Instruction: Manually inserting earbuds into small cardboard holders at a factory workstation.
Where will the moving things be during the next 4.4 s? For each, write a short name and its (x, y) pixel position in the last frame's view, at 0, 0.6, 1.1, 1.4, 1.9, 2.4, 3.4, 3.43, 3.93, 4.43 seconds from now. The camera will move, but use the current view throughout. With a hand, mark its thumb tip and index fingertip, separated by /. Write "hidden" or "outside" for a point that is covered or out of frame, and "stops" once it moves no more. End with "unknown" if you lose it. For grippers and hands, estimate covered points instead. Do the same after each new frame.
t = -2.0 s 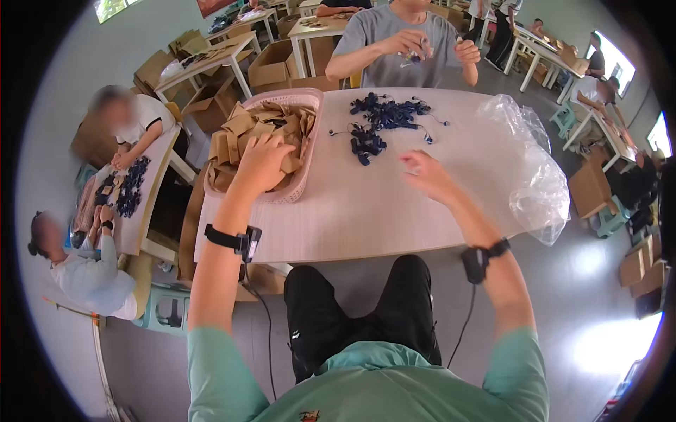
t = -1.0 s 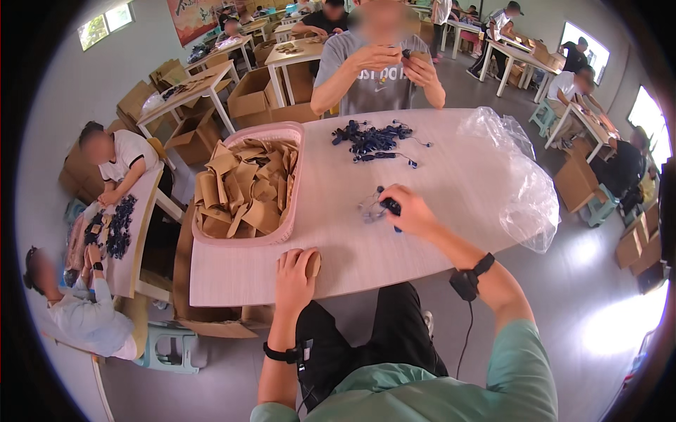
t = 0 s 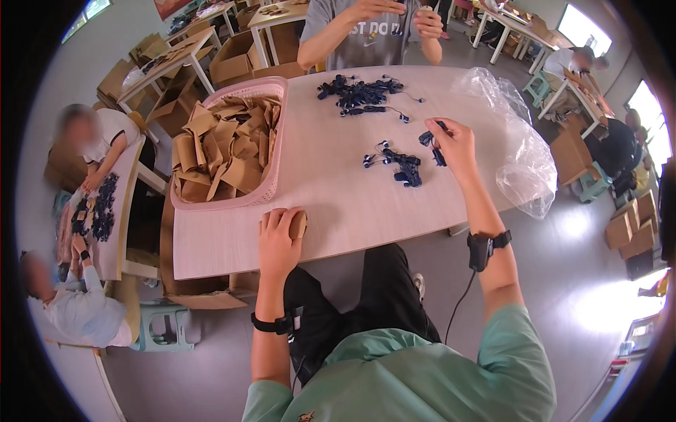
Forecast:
brown cardboard sleeve: (299, 225) (301, 223) (286, 222) (291, 218) (280, 207) (380, 288) (421, 331) (421, 330) (411, 316) (409, 316)
navy wired earbuds: (432, 145) (463, 214) (474, 307) (488, 318) (475, 330) (464, 325) (450, 312) (450, 312) (439, 307) (435, 310)
left hand: (300, 229)/(300, 210) (298, 225)/(300, 208) (295, 219)/(290, 210) (299, 216)/(292, 208) (284, 208)/(282, 192) (389, 288)/(399, 285) (438, 317)/(444, 321) (437, 316)/(443, 320) (427, 305)/(430, 302) (426, 314)/(428, 313)
right hand: (429, 122)/(427, 124) (462, 218)/(464, 203) (481, 299)/(466, 294) (491, 319)/(480, 313) (469, 332)/(461, 328) (460, 334)/(455, 325) (456, 319)/(463, 300) (458, 318)/(462, 302) (450, 312)/(451, 305) (440, 312)/(444, 310)

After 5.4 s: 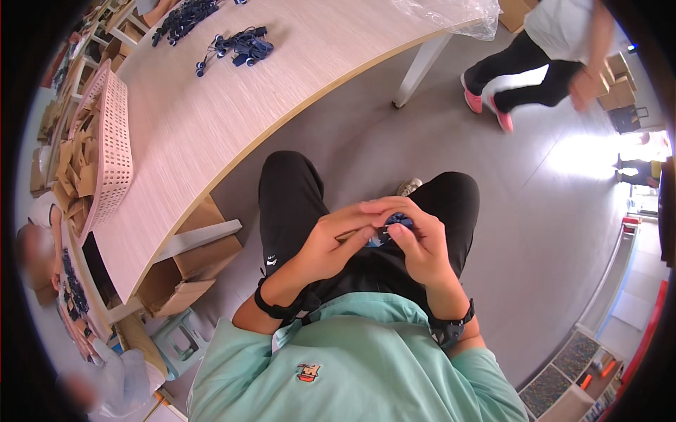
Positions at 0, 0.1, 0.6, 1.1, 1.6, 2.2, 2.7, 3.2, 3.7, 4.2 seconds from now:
brown cardboard sleeve: (349, 235) (343, 232) (368, 261) stops
navy wired earbuds: (395, 225) (400, 223) (408, 237) (408, 235) (405, 230) (408, 218) (409, 220) (410, 220) (409, 224) (400, 223)
left hand: (372, 233)/(382, 219) (367, 229)/(378, 216) (386, 257)/(399, 247) (361, 225)/(392, 242) (378, 240)/(394, 233) (369, 236)/(389, 230) (372, 239)/(394, 238) (363, 232)/(390, 233) (366, 238)/(390, 235) (364, 238)/(393, 235)
right hand: (389, 227)/(377, 220) (397, 225)/(383, 221) (427, 228)/(399, 240) (432, 221)/(405, 241) (431, 214)/(405, 232) (428, 202)/(401, 211) (429, 204)/(404, 215) (429, 209)/(400, 214) (427, 214)/(399, 218) (408, 222)/(386, 222)

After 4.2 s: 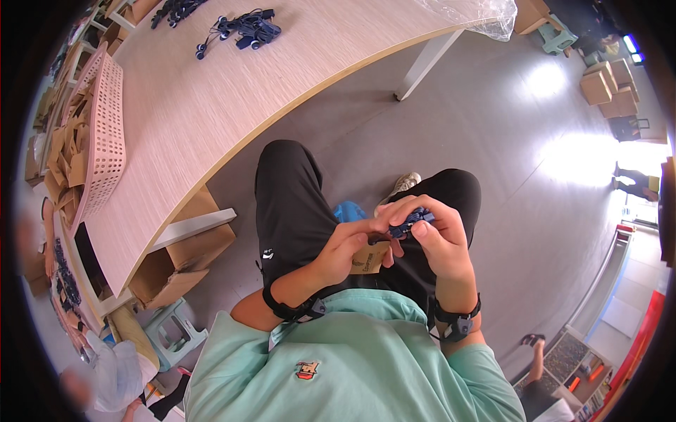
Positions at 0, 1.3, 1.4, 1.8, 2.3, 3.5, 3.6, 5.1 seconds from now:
brown cardboard sleeve: (369, 257) (366, 242) (366, 239) (362, 242) (347, 241) (216, 144) (216, 144) (214, 136)
navy wired earbuds: (410, 223) (387, 224) (389, 221) (375, 224) (347, 236) (206, 144) (207, 145) (205, 134)
left hand: (367, 234)/(398, 233) (380, 253)/(394, 219) (380, 254)/(394, 222) (383, 248)/(390, 238) (367, 245)/(373, 238) (240, 137)/(240, 120) (240, 136)/(240, 120) (234, 130)/(238, 111)
right hand: (419, 222)/(394, 220) (382, 228)/(368, 225) (384, 226)/(369, 223) (369, 232)/(357, 221) (355, 234)/(342, 218) (220, 138)/(198, 135) (220, 138)/(198, 136) (216, 131)/(199, 119)

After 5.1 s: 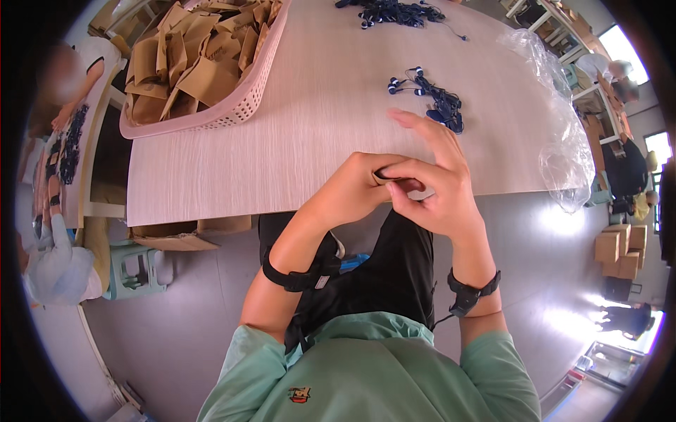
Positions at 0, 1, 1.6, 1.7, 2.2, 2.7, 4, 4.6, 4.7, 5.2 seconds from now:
brown cardboard sleeve: (380, 177) (390, 150) (392, 151) (391, 149) (398, 155) (378, 137) (359, 284) (360, 298) (365, 292) (358, 288)
navy wired earbuds: (380, 174) (389, 139) hidden hidden hidden hidden hidden hidden hidden hidden
left hand: (403, 188)/(414, 177) (394, 162)/(389, 132) (385, 144)/(397, 121) (381, 144)/(393, 120) (391, 155)/(393, 122) (382, 149)/(374, 124) (342, 288)/(338, 290) (327, 305)/(323, 309) (324, 309)/(322, 312) (330, 292)/(326, 296)
right hand: (397, 183)/(400, 168) (405, 142)/(398, 136) (403, 142)/(392, 135) (403, 142)/(389, 136) (409, 145)/(391, 144) (419, 162)/(431, 116) (346, 296)/(324, 260) (365, 319)/(332, 294) (369, 315)/(335, 290) (354, 310)/(325, 277)

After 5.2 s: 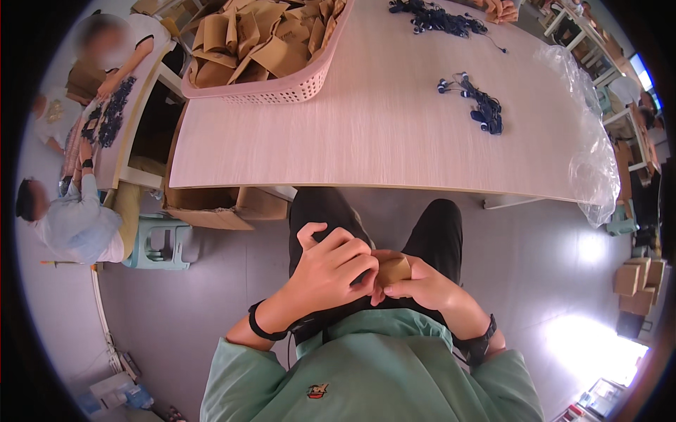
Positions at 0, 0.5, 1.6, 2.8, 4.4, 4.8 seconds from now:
brown cardboard sleeve: (394, 271) (387, 282) (395, 257) (364, 263) (379, 285) (374, 269)
left hand: (368, 270)/(365, 271) (362, 281)/(359, 281) (391, 284)/(393, 240) (359, 251)/(382, 252) (377, 280)/(385, 261) (377, 269)/(383, 252)
right hand: (388, 291)/(364, 257) (387, 302)/(367, 290) (383, 265)/(373, 229) (385, 260)/(387, 257) (394, 269)/(399, 264) (392, 260)/(396, 255)

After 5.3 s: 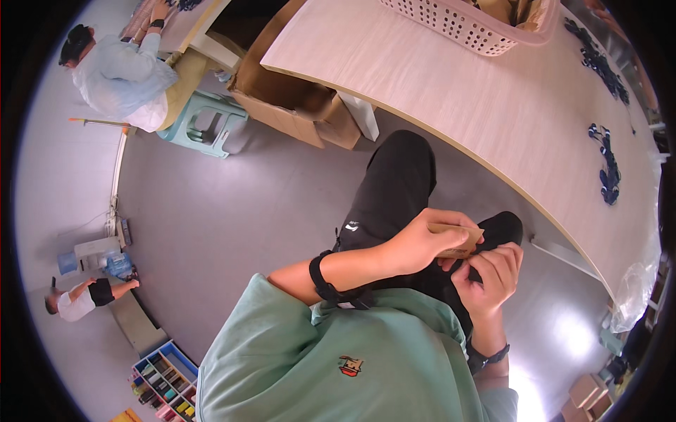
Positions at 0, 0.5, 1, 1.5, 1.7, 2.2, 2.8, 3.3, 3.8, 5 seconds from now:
brown cardboard sleeve: (457, 239) (448, 241) (475, 255) (461, 260) (459, 267) (453, 270) (462, 248) (498, 264) (625, 220) (641, 237)
brown cardboard sleeve: hidden hidden hidden hidden hidden hidden hidden hidden outside (414, 175)
left hand: (464, 231)/(476, 240) (459, 215)/(472, 209) (475, 255)/(479, 232) (471, 258)/(488, 242) (464, 265)/(482, 248) (455, 269)/(477, 254) (454, 223)/(469, 240) (501, 281)/(522, 236) outside (423, 187)/(432, 136)
right hand: (469, 261)/(472, 261) (461, 263)/(478, 249) (476, 266)/(503, 255) (483, 257)/(492, 250) (480, 261)/(487, 257) (475, 266)/(485, 261) (471, 262)/(477, 263) (502, 269)/(507, 246) (631, 229)/(638, 228) (626, 216)/(631, 194)

